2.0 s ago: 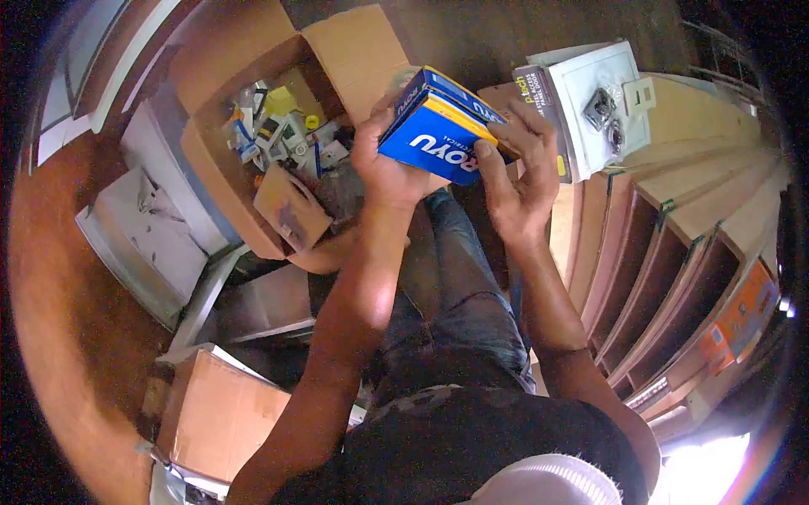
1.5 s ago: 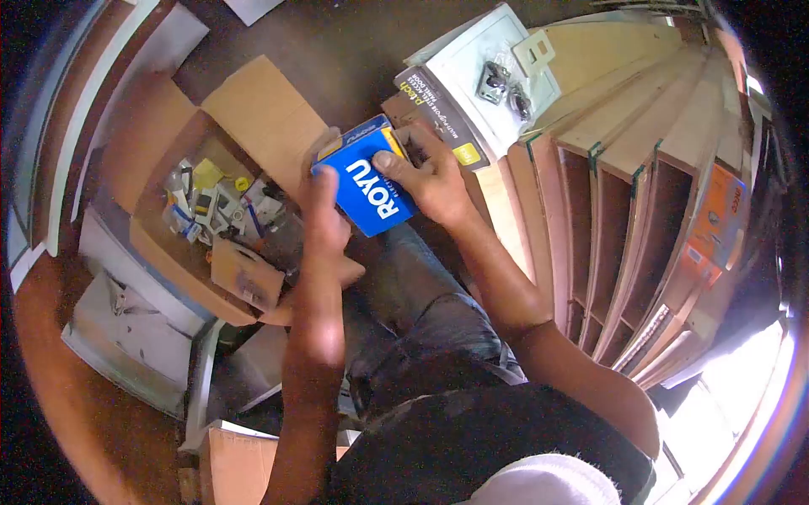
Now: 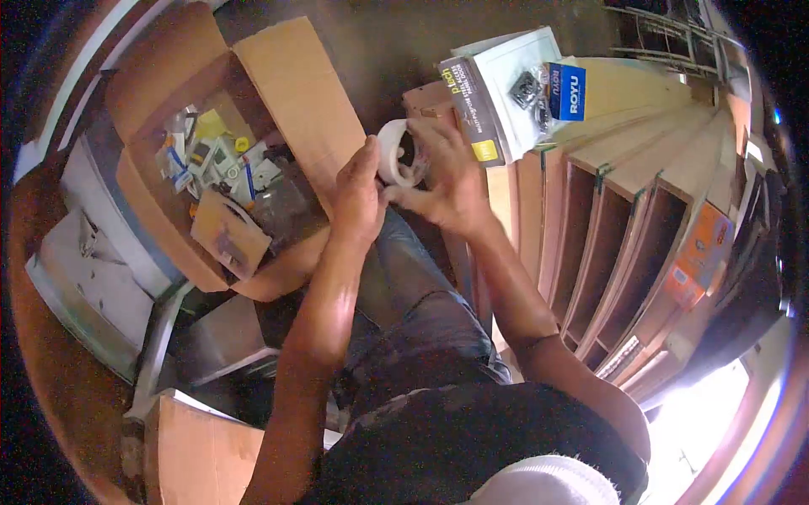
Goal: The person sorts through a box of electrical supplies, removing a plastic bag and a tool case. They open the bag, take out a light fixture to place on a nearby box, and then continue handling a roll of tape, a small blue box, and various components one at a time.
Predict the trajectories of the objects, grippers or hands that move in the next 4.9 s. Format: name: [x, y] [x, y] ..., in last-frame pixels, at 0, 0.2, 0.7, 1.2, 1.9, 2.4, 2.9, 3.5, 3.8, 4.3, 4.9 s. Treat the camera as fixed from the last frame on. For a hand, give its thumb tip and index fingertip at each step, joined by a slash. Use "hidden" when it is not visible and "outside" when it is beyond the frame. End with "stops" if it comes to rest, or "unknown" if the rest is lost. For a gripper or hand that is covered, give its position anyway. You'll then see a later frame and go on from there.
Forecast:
white tape roll: [401, 153] [435, 163] [589, 101] [511, 112] hidden hidden hidden hidden hidden hidden hidden
small yellow tape spool: [241, 144] [241, 144] [241, 144] [241, 144] [241, 144] [241, 144] [241, 144] [238, 134] [236, 128] [186, 198] [186, 198]
small white socket: hidden hidden hidden [249, 184] [261, 173] [249, 172] [267, 172] stops
left hand: [368, 137]/[396, 145] [407, 138]/[428, 145] [346, 187]/[350, 181] [192, 242]/[178, 242] [181, 217]/[173, 222] [179, 217]/[167, 223] [180, 219]/[168, 224] [175, 214]/[169, 219] [177, 216]/[166, 223] stops
right hand: [393, 196]/[416, 123] [425, 182]/[452, 120] [572, 91]/[584, 87] [406, 127]/[410, 109] [251, 167]/[258, 157] [232, 184]/[243, 180] [246, 138]/[249, 132] [250, 140]/[256, 132] [226, 140]/[234, 130] [235, 222]/[243, 206] [228, 232]/[238, 208]

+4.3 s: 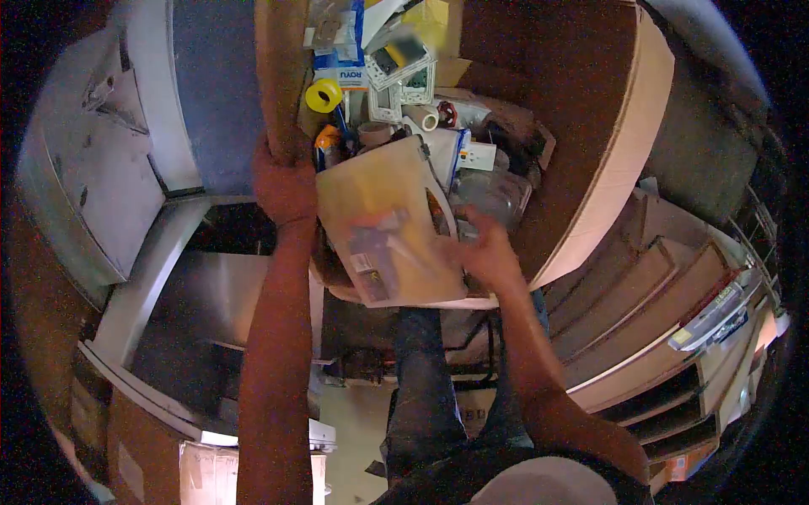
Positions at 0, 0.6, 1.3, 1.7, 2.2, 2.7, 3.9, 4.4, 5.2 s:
translucent plastic tool case: [389, 225] [390, 224] [548, 28] [481, 40] [476, 40] [483, 36] stops
yellow and black packaged part: hidden hidden hidden hidden hidden hidden outside [738, 340] [734, 352]
right hand: [437, 236]/[450, 207] [411, 243]/[435, 201] [542, 73]/[578, 62] [490, 47]/[497, 43] [472, 73]/[484, 66] [438, 28]/[443, 25] outside [749, 340]/[752, 330] [723, 290]/[733, 273]

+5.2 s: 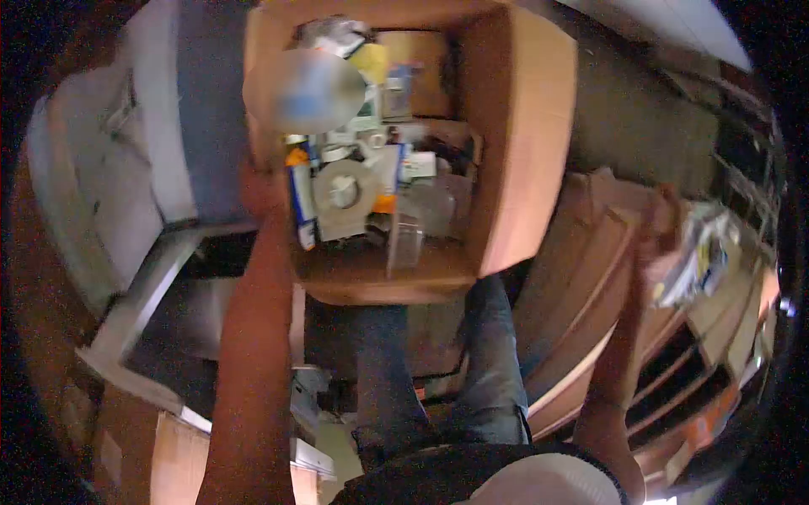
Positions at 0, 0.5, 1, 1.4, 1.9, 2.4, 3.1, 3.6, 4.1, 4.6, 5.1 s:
blue and white ROYU packet: [301, 98] [301, 98] [301, 98] [301, 88] [367, 98] [411, 77] [397, 52] stops
plain white cover plate: hidden hidden hidden hidden [382, 45] [443, 62] [445, 85] [442, 85] hidden hidden hidden
right hand: [659, 203]/[667, 187] [324, 62]/[340, 65] [316, 73]/[321, 64] [284, 75]/[310, 61] [374, 70]/[364, 71] [426, 63]/[442, 71] [441, 91]/[440, 95] [443, 96]/[443, 95] [410, 92]/[416, 80] [403, 100]/[405, 75] [364, 106]/[364, 81]

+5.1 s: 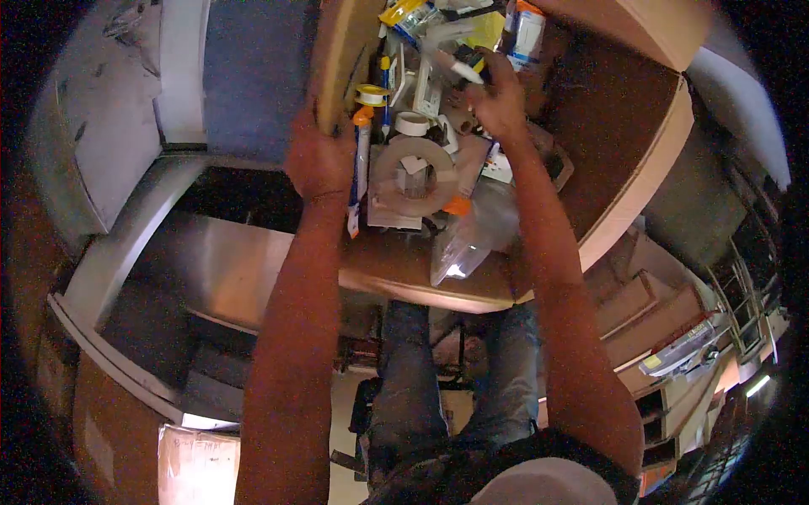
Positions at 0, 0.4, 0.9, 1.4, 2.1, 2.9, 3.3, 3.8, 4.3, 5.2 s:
white outlet plate with black and yellow back: [460, 66] [527, 97] hidden hidden hidden hidden hidden hidden hidden hidden
clear plastic bag of round fittings: outside outside outside outside outside [366, 91] [345, 92] [541, 166] [675, 409] [704, 387]
left hand: [345, 117]/[310, 102] [344, 119]/[310, 103] [344, 116]/[310, 102] [343, 119]/[307, 98] [345, 122]/[308, 102] [342, 118]/[313, 98] [334, 110]/[315, 102] [360, 114]/[315, 102] [375, 129]/[332, 116] [408, 152]/[372, 122]
right hand: [470, 84]/[480, 53] [534, 94]/[529, 89] [492, 54]/[512, 41] outside outside [471, 61]/[398, 30] [430, 58]/[367, 29] [539, 129]/[524, 106] [684, 393]/[680, 379] [708, 377]/[707, 374]

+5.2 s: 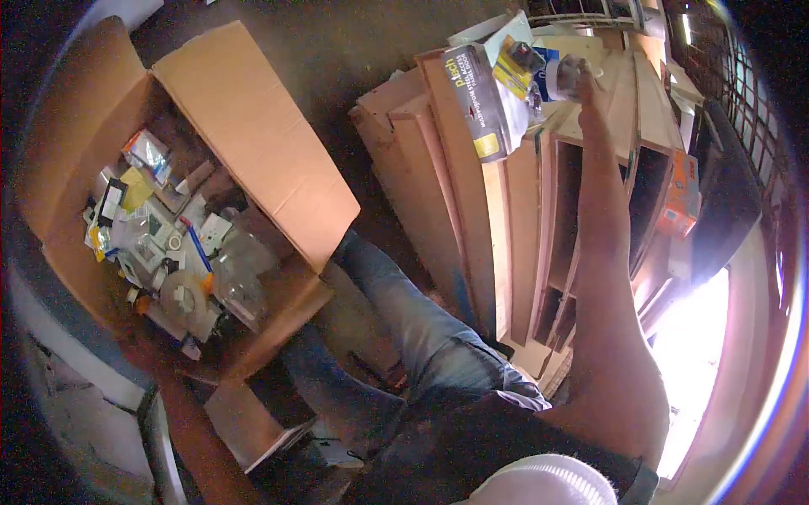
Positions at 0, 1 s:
clear plastic bag of round fittings: [573, 78] [348, 145]
left hand: [139, 313]/[129, 315] [133, 321]/[120, 330]
right hand: [576, 67]/[577, 67] [128, 222]/[138, 216]

